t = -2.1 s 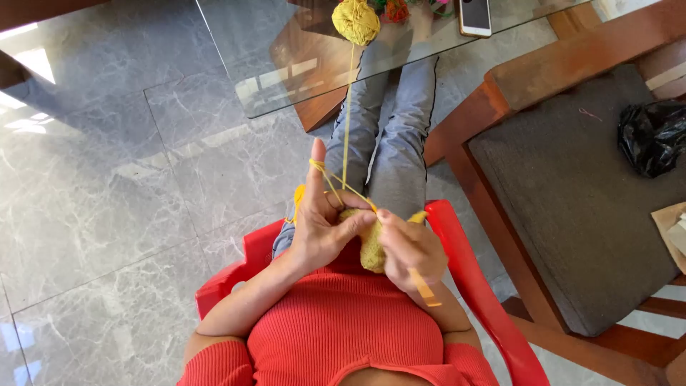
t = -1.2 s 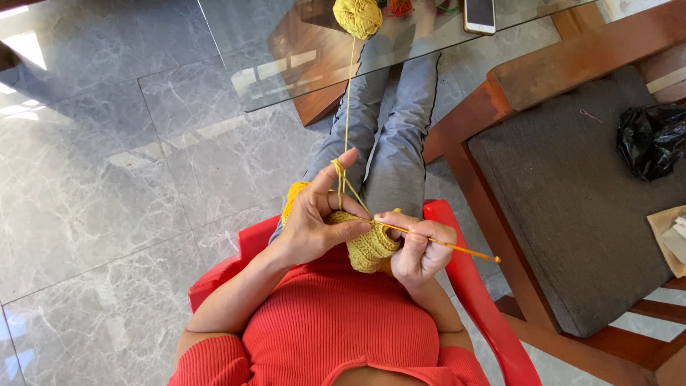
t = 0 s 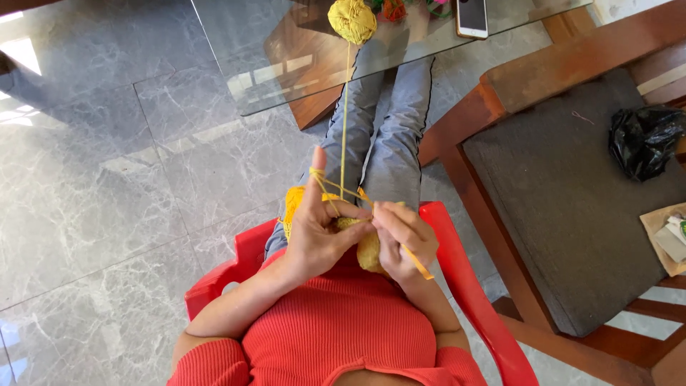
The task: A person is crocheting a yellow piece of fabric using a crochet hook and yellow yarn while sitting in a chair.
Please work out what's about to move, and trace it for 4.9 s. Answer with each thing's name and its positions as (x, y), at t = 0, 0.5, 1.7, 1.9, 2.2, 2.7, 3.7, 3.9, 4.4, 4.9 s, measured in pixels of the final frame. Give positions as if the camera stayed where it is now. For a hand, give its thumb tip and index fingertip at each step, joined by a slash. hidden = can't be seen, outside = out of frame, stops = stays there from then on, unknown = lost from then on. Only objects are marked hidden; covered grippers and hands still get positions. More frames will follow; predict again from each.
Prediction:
orange crochet hook: (397, 236) (418, 225) (386, 239) (389, 236) (417, 242) (425, 249) (417, 220) (425, 216) (425, 240) (385, 246)
left hand: (373, 226)/(319, 152) (369, 248)/(336, 157) (367, 227)/(324, 158) (371, 238)/(333, 156) (366, 234)/(334, 152) (352, 243)/(362, 173) (369, 239)/(366, 181) (365, 241)/(365, 185) (364, 235)/(366, 190) (368, 227)/(361, 177)
right hand: (375, 217)/(375, 214) (416, 224)/(405, 223) (367, 225)/(367, 221) (375, 233)/(374, 228) (401, 239)/(395, 230) (419, 248)/(409, 241) (416, 220)/(406, 214) (427, 216)/(413, 213) (397, 231)/(390, 225) (365, 228)/(367, 223)

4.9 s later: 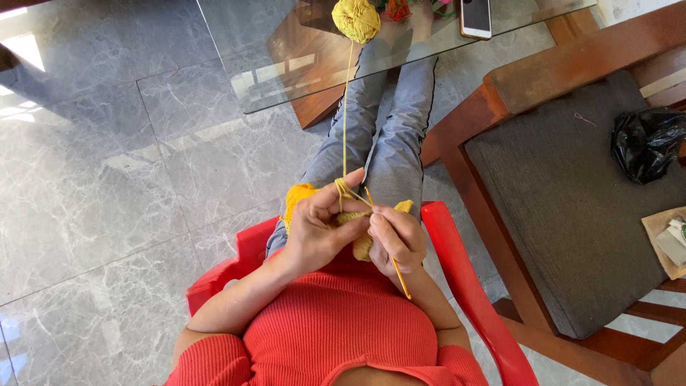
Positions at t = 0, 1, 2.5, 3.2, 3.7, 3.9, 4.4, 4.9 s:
orange crochet hook: (388, 244) (404, 237) (394, 238) (416, 243) (410, 212) (402, 205) (472, 211) (609, 275)
yellow and orange crocheted fabric: (357, 234) (363, 237) (356, 232) (356, 238) (356, 248) (358, 237) (370, 232) (441, 278)
ball of yellow yarn: (356, 20) (356, 20) (356, 20) (356, 20) (356, 20) (356, 20) (356, 20) (323, 41)
left hand: (372, 224)/(365, 175) (374, 226)/(366, 177) (370, 214)/(369, 191) (355, 220)/(357, 192) (359, 247)/(365, 224) (370, 224)/(361, 198) (330, 188)/(331, 182) (302, 72)/(281, 48)
right hand: (368, 226)/(371, 221) (388, 226)/(385, 218) (371, 213)/(375, 209) (405, 237)/(399, 227) (414, 210)/(401, 215) (387, 205)/(377, 205) (434, 211)/(432, 216) (617, 296)/(592, 293)

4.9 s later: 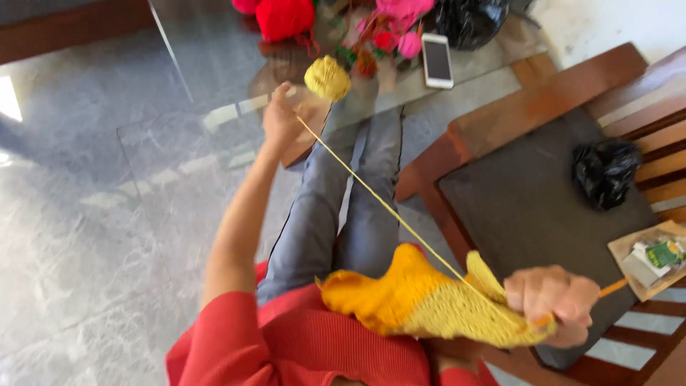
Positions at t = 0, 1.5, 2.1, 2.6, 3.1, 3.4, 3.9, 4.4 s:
orange crochet hook: (579, 303) (611, 229) (612, 210) (526, 151) (483, 123) (469, 127) (506, 155) (497, 209)
yellow and orange crocheted fabric: (429, 302) (471, 251) (474, 230) (400, 219) (387, 195) (383, 191) (415, 202) (406, 221)
ball of yellow yarn: (327, 78) outside stops
left hand: (306, 106)/(288, 84) (177, 4)/outside (453, 224)/(439, 165) (366, 193)/(376, 164) (356, 152)/(355, 144) (361, 131)/(352, 118) (444, 162)/(453, 160) (377, 182)/(365, 109)
right hand: (586, 323)/(565, 320) (603, 237)/(590, 235) (571, 201)/(555, 201) (485, 148)/(483, 149) (461, 120)/(455, 120) (454, 122)/(448, 122) (485, 154)/(474, 150) (462, 209)/(454, 208)

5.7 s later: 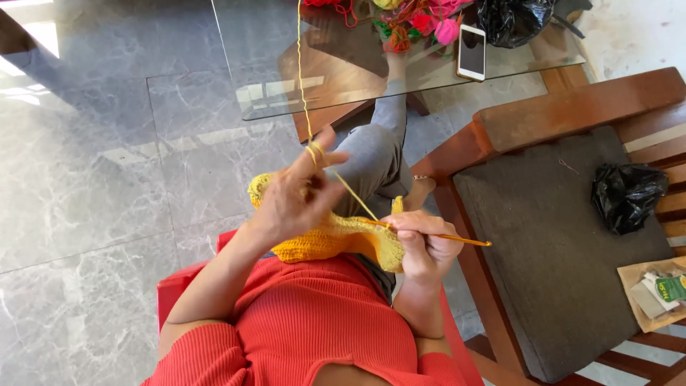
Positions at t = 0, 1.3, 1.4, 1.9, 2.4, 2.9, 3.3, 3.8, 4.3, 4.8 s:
orange crochet hook: (429, 233) (411, 203) (416, 205) (423, 220) (407, 234) (440, 225) (420, 232) (404, 231) (445, 238) (417, 222)
yellow and orange crocheted fabric: (334, 236) (344, 230) (346, 232) (344, 231) (293, 214) (352, 225) (306, 212) (298, 212) (305, 207) (304, 208)
left hand: (340, 192)/(336, 153) (364, 240)/(369, 164) (362, 239)/(369, 165) (363, 235)/(373, 169) (384, 219)/(382, 160) (374, 220)/(390, 181) (385, 213)/(389, 169) (394, 215)/(388, 154) (383, 217)/(394, 176) (388, 223)/(396, 177)
right hand: (400, 230)/(393, 224) (405, 201)/(394, 203) (406, 203)/(396, 207) (397, 217)/(390, 216) (390, 220)/(393, 211) (434, 218)/(423, 219) (409, 219)/(404, 212) (392, 217)/(394, 211) (438, 229)/(424, 226) (408, 210)/(400, 209)

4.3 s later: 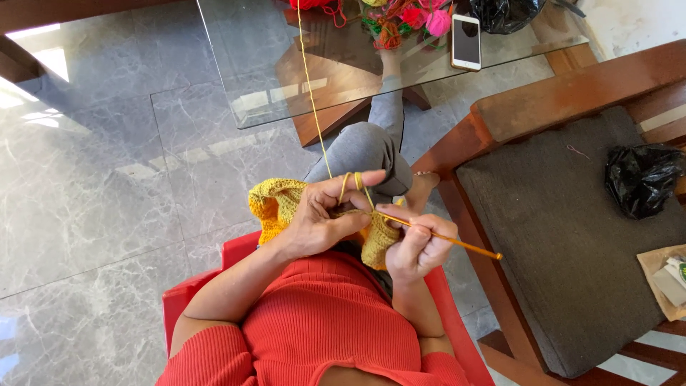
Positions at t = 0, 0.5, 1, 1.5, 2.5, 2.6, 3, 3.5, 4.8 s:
orange crochet hook: (437, 235) (409, 221) (396, 226) (432, 232) (414, 229) (416, 238) (434, 240) (432, 226) (418, 239)
yellow and orange crocheted fabric: (295, 212) (294, 212) (292, 212) (297, 211) (296, 211) (296, 209) (342, 227) (357, 232) (290, 209)
left hand: (373, 217)/(382, 175) (380, 223)/(385, 176) (379, 213)/(370, 156) (367, 221)/(373, 168) (388, 225)/(387, 182) (395, 225)/(396, 193) (360, 198)/(342, 214) (363, 234)/(372, 164) (359, 211)/(358, 156)
right hand: (428, 226)/(416, 223) (399, 208)/(392, 207) (384, 211)/(386, 203) (418, 228)/(409, 216) (395, 211)/(391, 204) (394, 213)/(394, 203) (425, 232)/(420, 219) (434, 228)/(420, 218) (388, 216)/(384, 213)

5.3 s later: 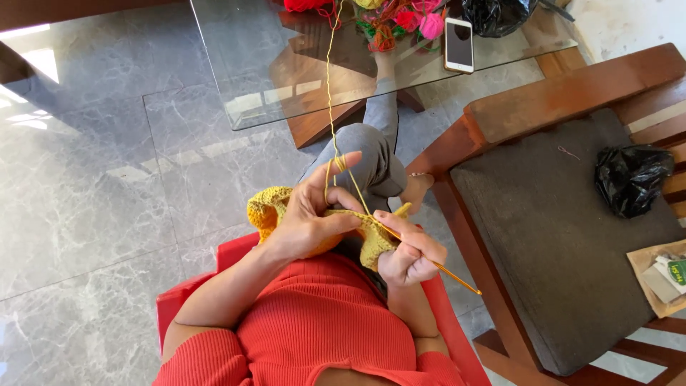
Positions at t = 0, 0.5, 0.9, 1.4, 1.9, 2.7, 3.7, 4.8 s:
orange crochet hook: (424, 255) (433, 239) (434, 241) (396, 225) (422, 243) (417, 232) (414, 233) (421, 220)
yellow and orange crocheted fabric: (343, 225) (348, 224) (348, 222) (287, 217) (286, 213) stops
left hand: (364, 224)/(357, 152) (371, 226)/(367, 160) (372, 223)/(365, 155) (376, 217)/(366, 160) (375, 226)/(365, 155) (375, 227)/(377, 175) (374, 226)/(365, 155) (386, 225)/(374, 163)
right hand: (413, 246)/(398, 232) (432, 232)/(420, 229) (425, 224)/(407, 227) (382, 211)/(382, 205) (409, 231)/(400, 218) (402, 219)/(394, 218) (402, 229)/(395, 215) (410, 211)/(399, 208)

